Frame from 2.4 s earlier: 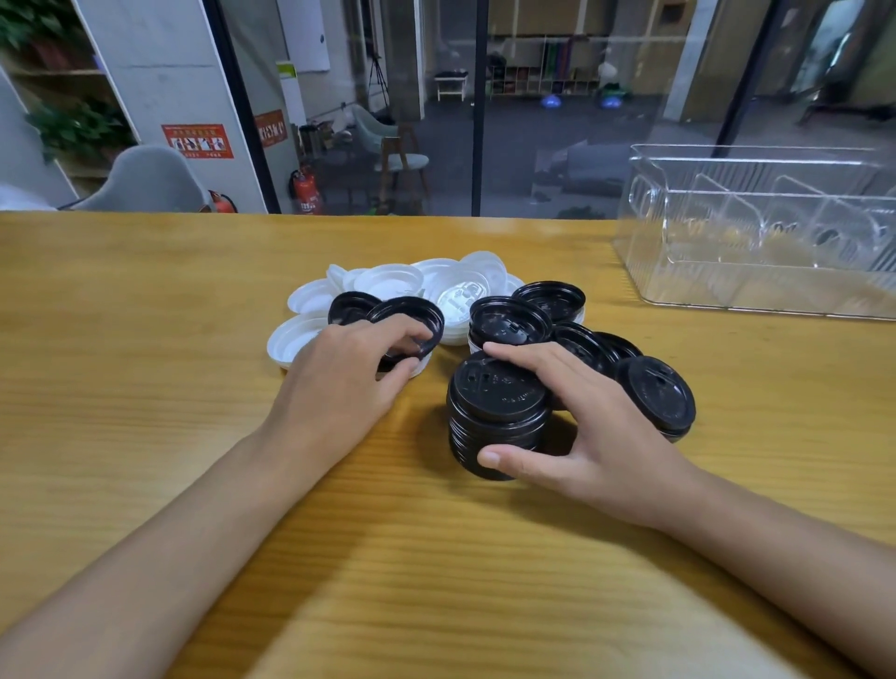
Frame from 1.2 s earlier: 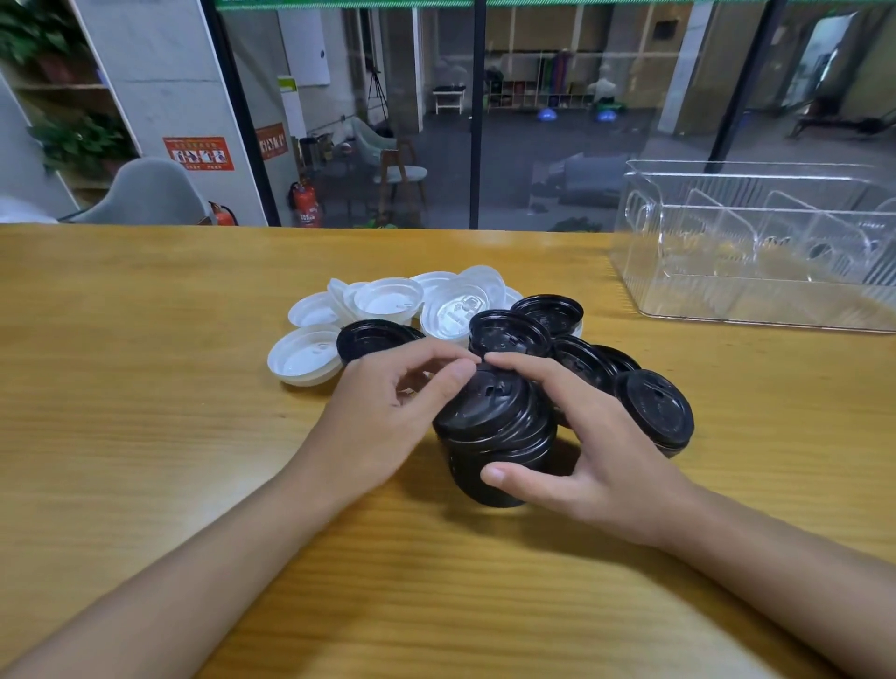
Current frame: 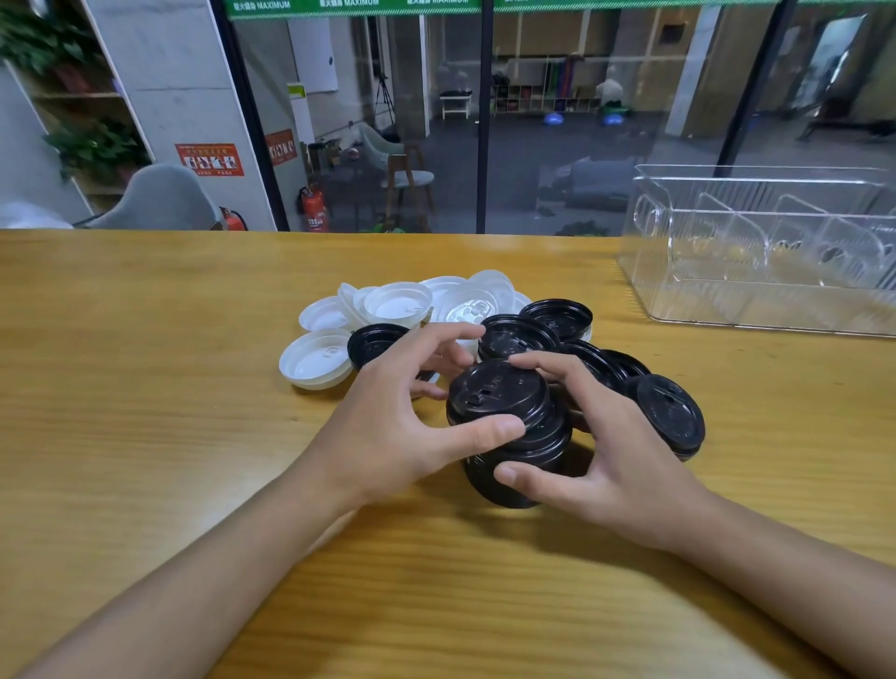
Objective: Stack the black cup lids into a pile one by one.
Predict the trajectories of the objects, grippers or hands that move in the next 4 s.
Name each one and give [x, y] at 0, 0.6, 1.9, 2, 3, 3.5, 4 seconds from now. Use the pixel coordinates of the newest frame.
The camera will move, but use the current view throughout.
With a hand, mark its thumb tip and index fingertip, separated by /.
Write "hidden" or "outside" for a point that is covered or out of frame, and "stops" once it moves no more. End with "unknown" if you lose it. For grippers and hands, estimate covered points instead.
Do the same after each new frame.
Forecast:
black cup lid: [497, 395] [505, 393] [513, 404] [513, 404] [513, 404] hidden hidden
black cup lid: [379, 344] [379, 344] [405, 359] [398, 355] [438, 342] [490, 391] [504, 392]
left hand: [506, 428]/[489, 339] [503, 423]/[491, 337] [411, 383]/[420, 343] [409, 379]/[416, 343] [397, 311]/[419, 303] [455, 353]/[455, 362] [500, 419]/[497, 351]
right hand: [501, 471]/[512, 361] [502, 473]/[518, 347] [504, 470]/[502, 364] [503, 471]/[502, 364] [506, 461]/[511, 348] [501, 457]/[511, 345] [504, 454]/[515, 341]

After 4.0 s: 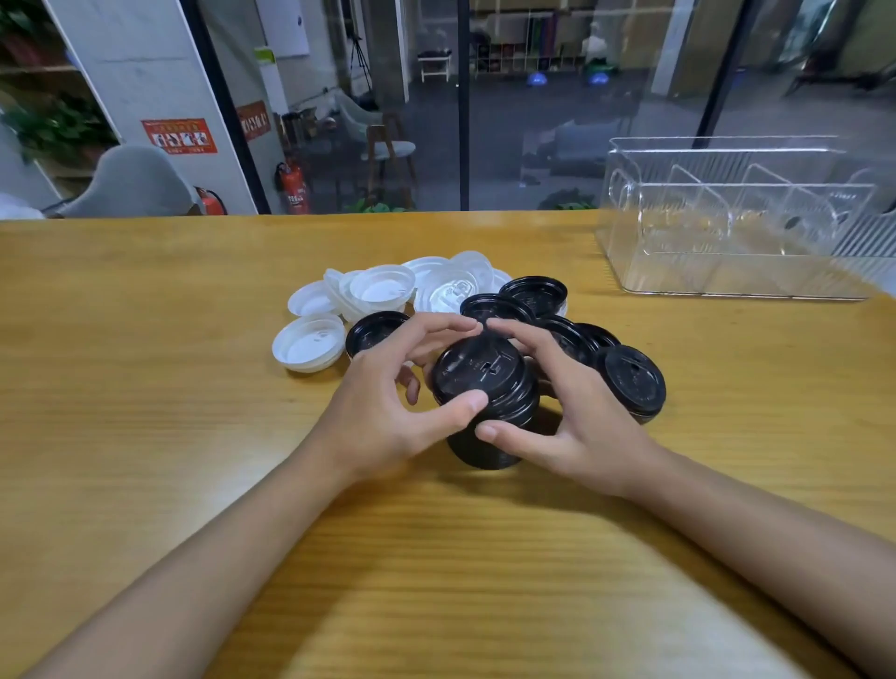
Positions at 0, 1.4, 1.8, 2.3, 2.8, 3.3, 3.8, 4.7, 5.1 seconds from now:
black cup lid: [378, 335] [378, 335] [378, 335] [378, 335] [378, 335] [380, 336] [392, 327] [471, 363] [464, 358]
left hand: [478, 394]/[474, 332] [461, 392]/[467, 320] [471, 392]/[464, 314] [487, 400]/[472, 318] [491, 405]/[477, 322] [398, 363]/[406, 341] [399, 341]/[400, 310] [464, 361]/[469, 336] [480, 383]/[465, 308]

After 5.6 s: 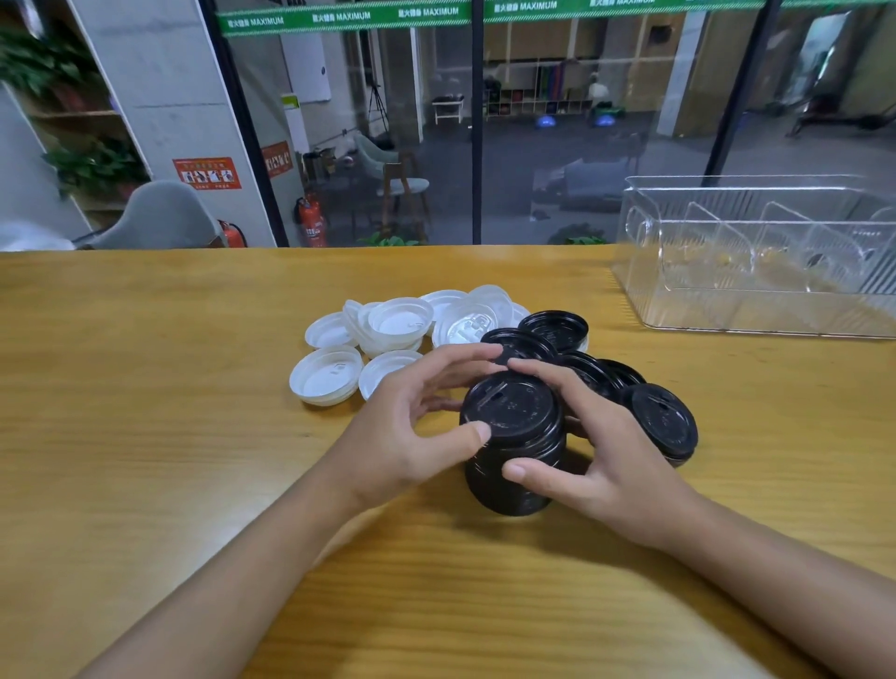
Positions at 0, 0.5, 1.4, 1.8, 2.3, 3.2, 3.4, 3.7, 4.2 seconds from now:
stack of black cup lids: [514, 454] [514, 454] [514, 454] [514, 454] [644, 522] [580, 475] [564, 455] [556, 451] [556, 457]
black cup lid: [510, 407] [515, 406] [549, 431] [549, 431] [664, 484] [590, 445] [572, 424] [566, 420] hidden
black cup lid: [517, 347] [517, 347] [517, 347] [517, 347] [517, 347] [488, 355] [488, 358] [483, 334] [522, 382]
left hand: [487, 432]/[496, 356] [516, 441]/[502, 364] [482, 394]/[499, 374] [549, 456]/[541, 380] [509, 396]/[522, 359] [484, 381]/[469, 369] [480, 369]/[475, 340] [462, 326]/[468, 300] [499, 353]/[508, 331]
right hand: [506, 467]/[511, 363] [508, 471]/[510, 365] [517, 467]/[523, 383] [546, 481]/[551, 383] [597, 523]/[609, 419] [559, 490]/[577, 399] [537, 473]/[557, 387] [546, 440]/[552, 381] [538, 444]/[559, 346]

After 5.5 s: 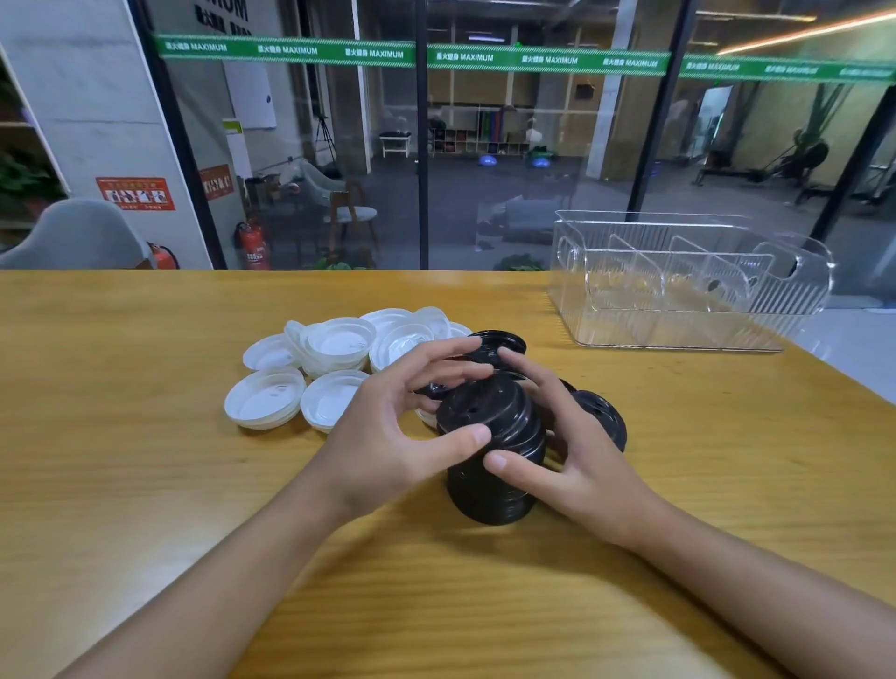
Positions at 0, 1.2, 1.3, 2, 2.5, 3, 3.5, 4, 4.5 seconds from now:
black cup lid: [483, 406] [498, 417] [497, 418] [500, 421] [500, 421] [500, 421] [500, 421] hidden hidden
black cup lid: [441, 384] hidden hidden [449, 378] [419, 378] [386, 369] [428, 367] [478, 421] [493, 415]
stack of white cup lids: [452, 414] [452, 414] [452, 414] [452, 414] [426, 407] [397, 409] stops
left hand: [482, 434]/[480, 349] [481, 447]/[483, 359] [492, 446]/[484, 362] [421, 398]/[435, 372] [421, 409]/[427, 393] [399, 385]/[389, 372] [404, 338]/[422, 354] [475, 380]/[459, 398] [487, 447]/[481, 353]
right hand: [488, 456]/[500, 355] [501, 446]/[497, 388] [501, 451]/[498, 389] [500, 455]/[491, 382] [500, 455]/[488, 382] [501, 457]/[488, 380] [494, 465]/[500, 358] [492, 466]/[488, 378] [491, 475]/[500, 360]

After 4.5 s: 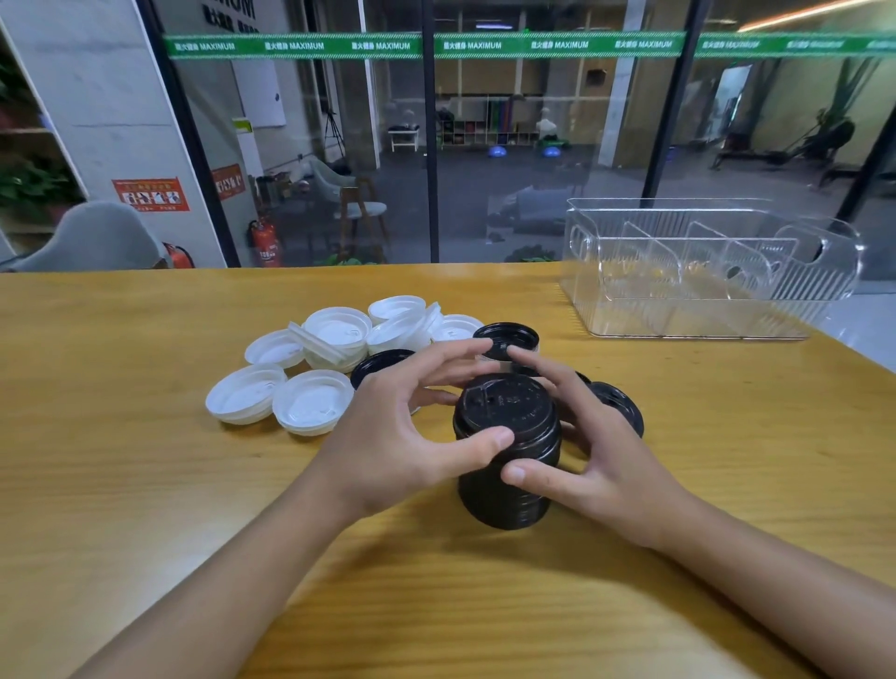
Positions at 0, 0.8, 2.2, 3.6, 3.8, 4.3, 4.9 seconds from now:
black cup lid: [384, 368] [384, 368] [402, 362] [497, 401] [497, 406] [504, 404] [511, 412]
left hand: [498, 439]/[491, 345] [501, 452]/[492, 357] [419, 376]/[411, 359] [480, 422]/[492, 352] [478, 424]/[491, 352] [483, 427]/[490, 345] [497, 447]/[490, 348]
right hand: [502, 468]/[510, 352] [513, 459]/[504, 375] [514, 456]/[497, 379] [511, 455]/[511, 352] [510, 456]/[505, 371] [509, 457]/[509, 361] [512, 467]/[511, 370]

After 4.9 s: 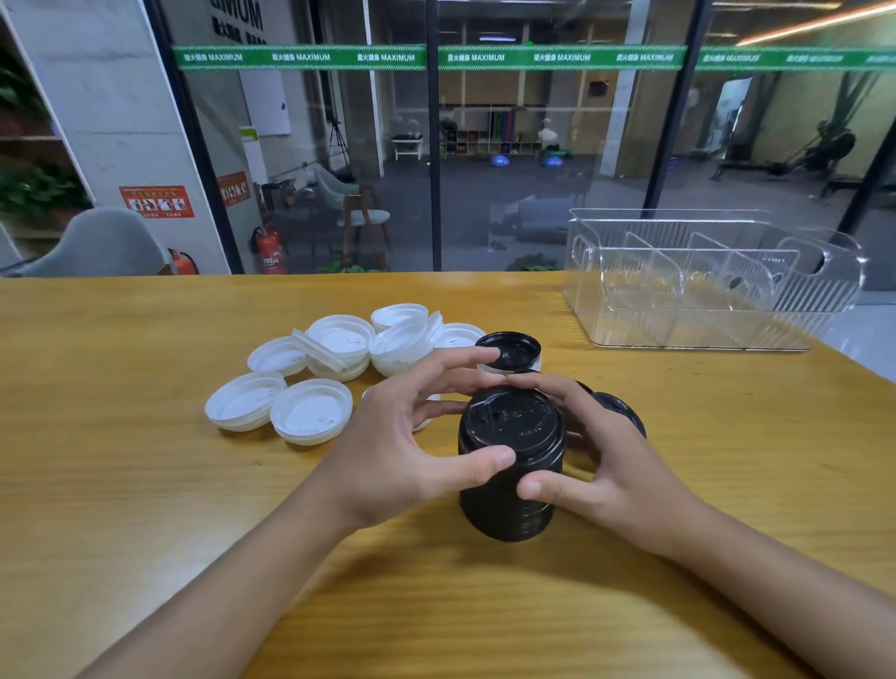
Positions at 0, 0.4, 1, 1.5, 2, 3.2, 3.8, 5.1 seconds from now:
stack of black cup lids: [511, 469] [511, 469] [511, 469] [530, 463] [688, 492] [749, 460] stops
black cup lid: [512, 423] [510, 420] [515, 416] [530, 418] [686, 441] [751, 413] hidden hidden
black cup lid: [617, 417] [617, 417] [617, 417] [617, 417] [617, 417] [645, 405] [760, 404] [766, 417]
left hand: [498, 457]/[492, 358] [508, 453]/[499, 363] [505, 460]/[500, 380] [496, 439]/[507, 389] [562, 468]/[569, 409] [683, 436]/[633, 372] [796, 429]/[737, 369] [779, 440]/[738, 395]
right hand: [514, 478]/[513, 380] [536, 441]/[515, 375] [530, 448]/[517, 366] [522, 487]/[520, 396] [678, 520]/[672, 419] [744, 457]/[744, 389] [736, 456]/[760, 373] [745, 464]/[747, 390]

